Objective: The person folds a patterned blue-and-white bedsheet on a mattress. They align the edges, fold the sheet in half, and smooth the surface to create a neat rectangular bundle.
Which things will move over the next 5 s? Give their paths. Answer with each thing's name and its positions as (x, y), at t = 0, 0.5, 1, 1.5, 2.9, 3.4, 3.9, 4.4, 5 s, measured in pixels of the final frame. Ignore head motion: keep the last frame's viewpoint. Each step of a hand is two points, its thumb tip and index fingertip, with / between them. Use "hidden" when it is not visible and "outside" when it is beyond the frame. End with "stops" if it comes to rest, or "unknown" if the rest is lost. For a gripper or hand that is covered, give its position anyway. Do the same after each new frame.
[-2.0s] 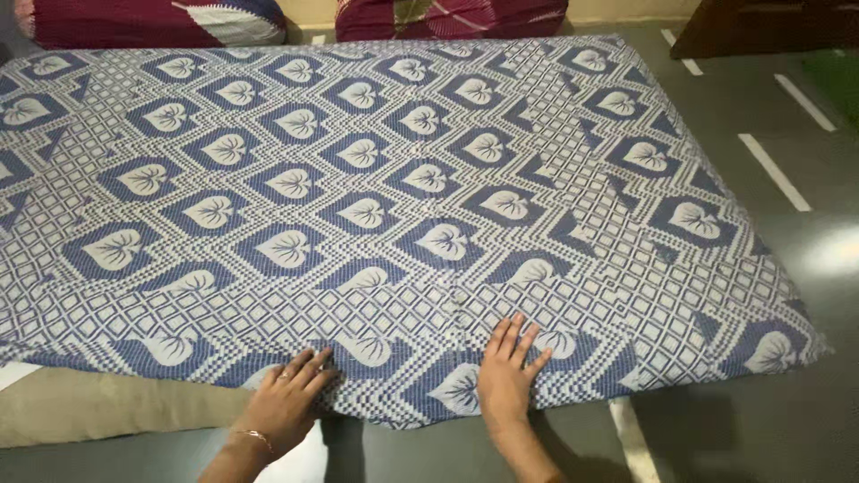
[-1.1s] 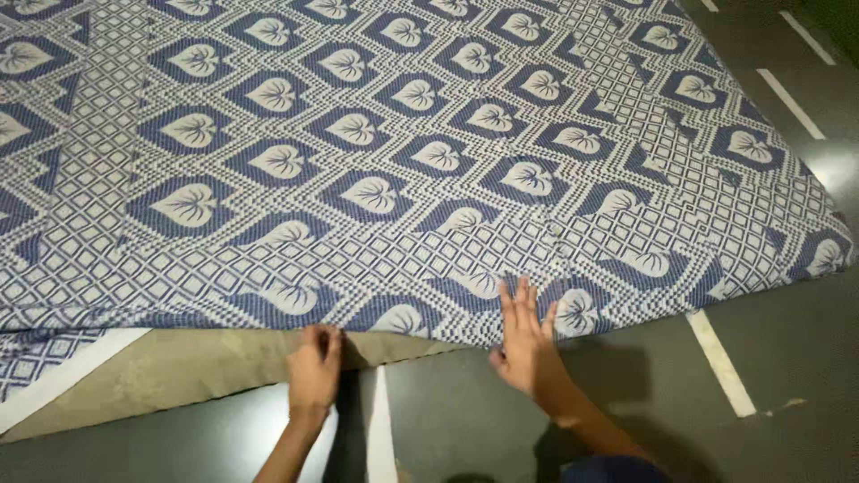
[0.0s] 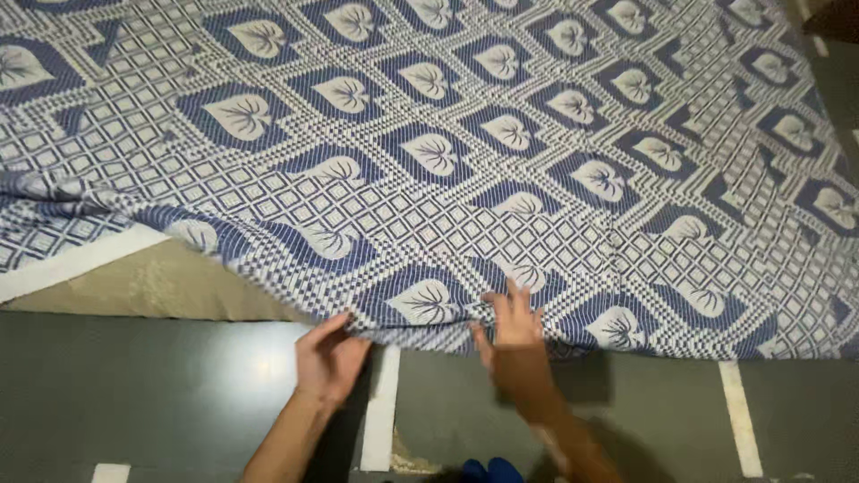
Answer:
blue-and-white patterned bedsheet: (436, 168) (437, 201) (455, 209) (444, 207) (451, 207) (440, 214) (435, 221) (438, 219) (441, 226)
left hand: (343, 318)/(356, 289) (258, 355)/(265, 346) (232, 377)/(242, 349) (223, 391)/(226, 373) (384, 334)/(376, 329) (381, 325)/(371, 325) (389, 329)/(404, 287) (426, 315)/(446, 300) (430, 308)/(458, 291)
right hand: (474, 326)/(488, 298) (449, 389)/(457, 348) (509, 376)/(514, 370) (547, 374)/(536, 388) (563, 339)/(538, 332) (540, 338)/(535, 338) (532, 326)/(540, 307) (517, 315)/(518, 302) (466, 375)/(463, 343)

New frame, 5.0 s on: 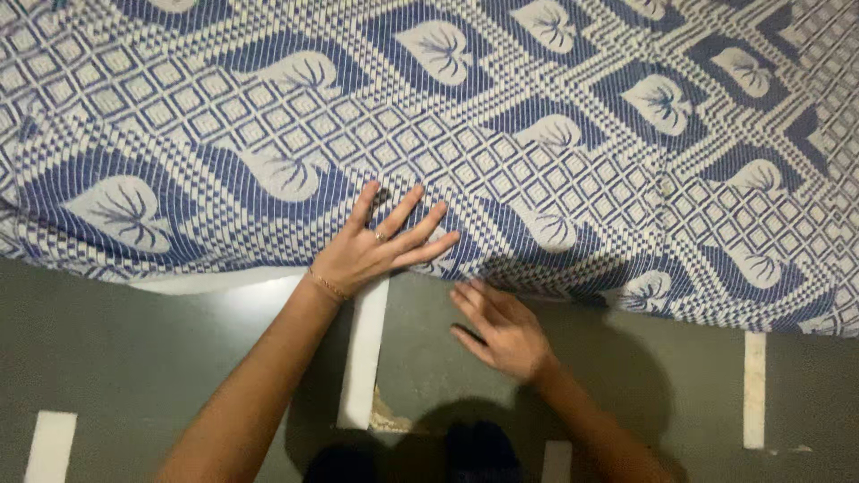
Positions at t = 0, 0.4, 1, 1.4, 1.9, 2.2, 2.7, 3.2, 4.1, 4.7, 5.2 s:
blue-and-white patterned bedsheet: (443, 148) (447, 148) (454, 147) (456, 123) (438, 132) (435, 138) (430, 107) (430, 107) (211, 23) outside outside
left hand: (423, 252)/(459, 235) (432, 245)/(465, 224) (391, 289)/(445, 278) (346, 323)/(347, 277) (260, 249)/(260, 246) (181, 254)/(180, 260) (169, 292)/(171, 277) (57, 308)/(73, 297) outside/(2, 209) outside outside
right hand: (462, 332)/(461, 297) (477, 291)/(487, 271) (533, 288)/(524, 268) (495, 324)/(536, 309) (471, 311)/(502, 284) (419, 310)/(434, 249) (351, 276)/(321, 190) (344, 271)/(314, 186) (94, 160)/(140, 71) (72, 153)/(54, 99) (63, 147)/(47, 92)

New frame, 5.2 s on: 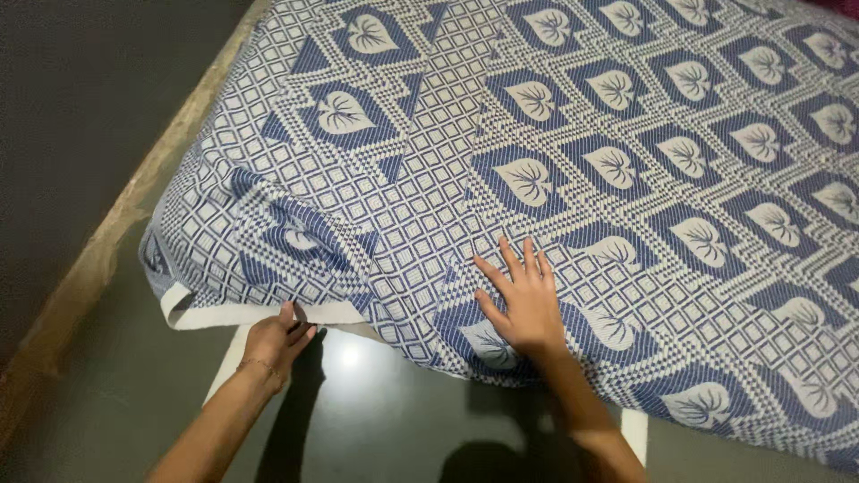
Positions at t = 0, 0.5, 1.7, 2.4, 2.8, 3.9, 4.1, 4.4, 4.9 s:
blue-and-white patterned bedsheet: (530, 195) (520, 201) (494, 223) (479, 226) (479, 231) (461, 241) (459, 241) (465, 240) (464, 235)
left hand: (287, 307)/(298, 319) (254, 326)/(254, 329) (349, 378)/(367, 357) (338, 370)/(349, 333) (311, 351)/(327, 334) (337, 323)/(360, 294) (367, 364)/(388, 346) (359, 382)/(365, 353) (344, 376)/(334, 339)
right hand: (478, 292)/(476, 257) (481, 293)/(480, 259) (449, 369)/(446, 343) (406, 392)/(412, 357) (446, 355)/(426, 329) (409, 393)/(412, 348) (397, 396)/(406, 355) (400, 408)/(401, 383) (403, 397)/(417, 367)

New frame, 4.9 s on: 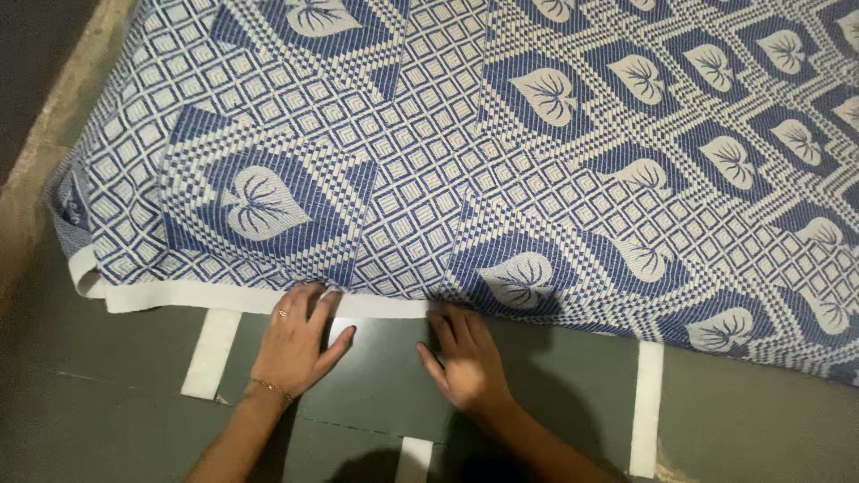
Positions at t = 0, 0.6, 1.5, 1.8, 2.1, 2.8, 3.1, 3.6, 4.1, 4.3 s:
blue-and-white patterned bedsheet: (476, 161) (466, 174) (457, 176) (461, 178) (461, 170) (463, 182) (468, 181) (466, 182) (450, 185) (462, 189)
left hand: (350, 330)/(333, 291) (338, 319)/(330, 300) (326, 292)/(329, 254) (337, 300)/(336, 259) (321, 293)/(327, 254) (306, 291)/(304, 254) (282, 284)/(286, 251) (304, 273)/(296, 246) (299, 220)/(283, 215) (289, 183)/(269, 173)
right hand: (421, 346)/(434, 313) (421, 347)/(425, 327) (434, 304)/(439, 282) (442, 300)/(446, 281) (479, 298)/(454, 272) (433, 330)/(436, 297) (439, 320)/(446, 289) (437, 286)/(447, 290) (454, 276)/(460, 273) (451, 286)/(450, 266)

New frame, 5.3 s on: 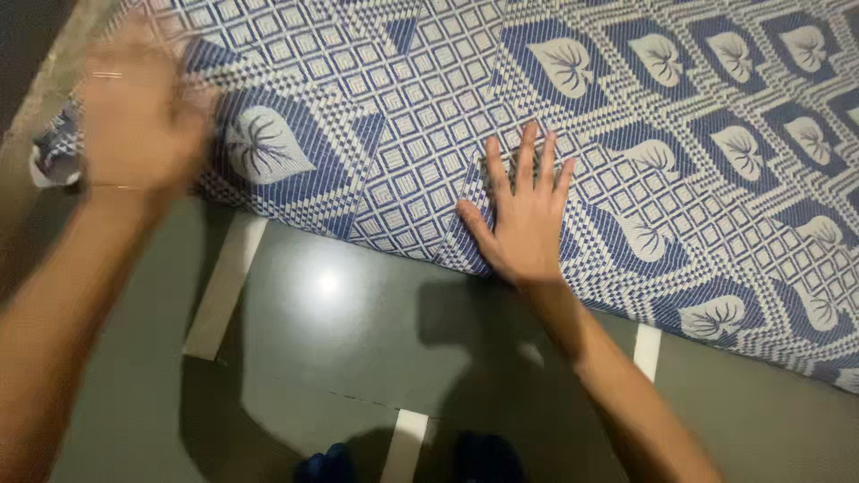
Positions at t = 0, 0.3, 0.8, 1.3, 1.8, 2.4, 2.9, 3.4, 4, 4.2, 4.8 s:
blue-and-white patterned bedsheet: (497, 148) (513, 131) (509, 115) (486, 101) (461, 23) outside outside outside outside outside outside
left hand: (265, 126)/(257, 57) (260, 66)/(190, 24) (164, 53)/(86, 58) (165, 61)/(99, 92) (167, 53)/(121, 86) (171, 60)/(101, 53) (173, 77)/(78, 135) (137, 118)/(124, 193) (145, 151)/(179, 160) (146, 162)/(173, 164) (92, 138)/(52, 160)
right hand: (458, 203)/(487, 141) (462, 255)/(463, 192) (515, 225)/(480, 205) (521, 243)/(483, 220) (393, 195)/(372, 120) (297, 92)/(263, 64) (121, 55)/(122, 41) (55, 48)/(60, 36) outside outside (34, 61)/(20, 26)

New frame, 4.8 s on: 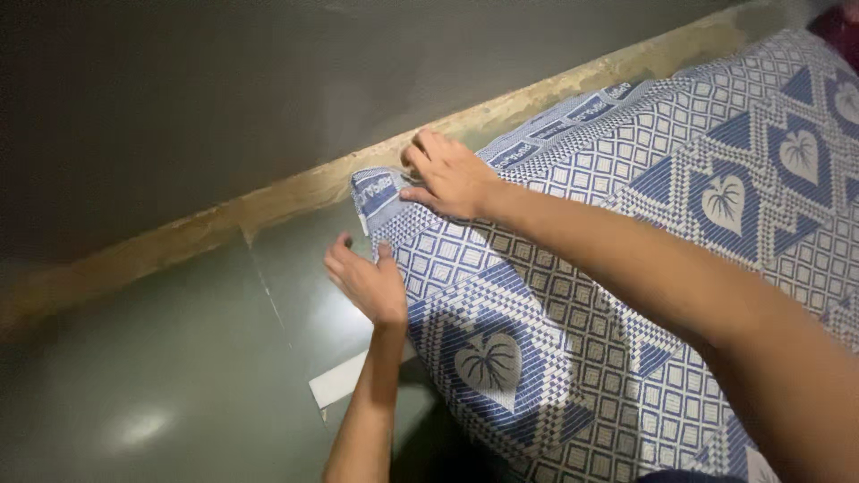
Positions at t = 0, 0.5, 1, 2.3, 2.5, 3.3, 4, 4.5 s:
blue-and-white patterned bedsheet: (617, 288) (654, 249) (622, 256) (582, 273) (576, 269) (579, 274) (587, 272) (585, 270)
left hand: (382, 245)/(347, 237) (443, 230)/(424, 196) (458, 207)/(427, 230) (401, 253)/(427, 243) (423, 272)/(444, 264) (479, 260)/(498, 260) (494, 273)/(511, 275) (494, 265)/(509, 269)
right hand: (403, 196)/(411, 163) (431, 216)/(448, 203) (443, 204)/(447, 203) (448, 201)/(462, 210) (455, 196)/(468, 209) (408, 200)/(403, 205) (424, 219)/(425, 219) (393, 177)/(386, 166)

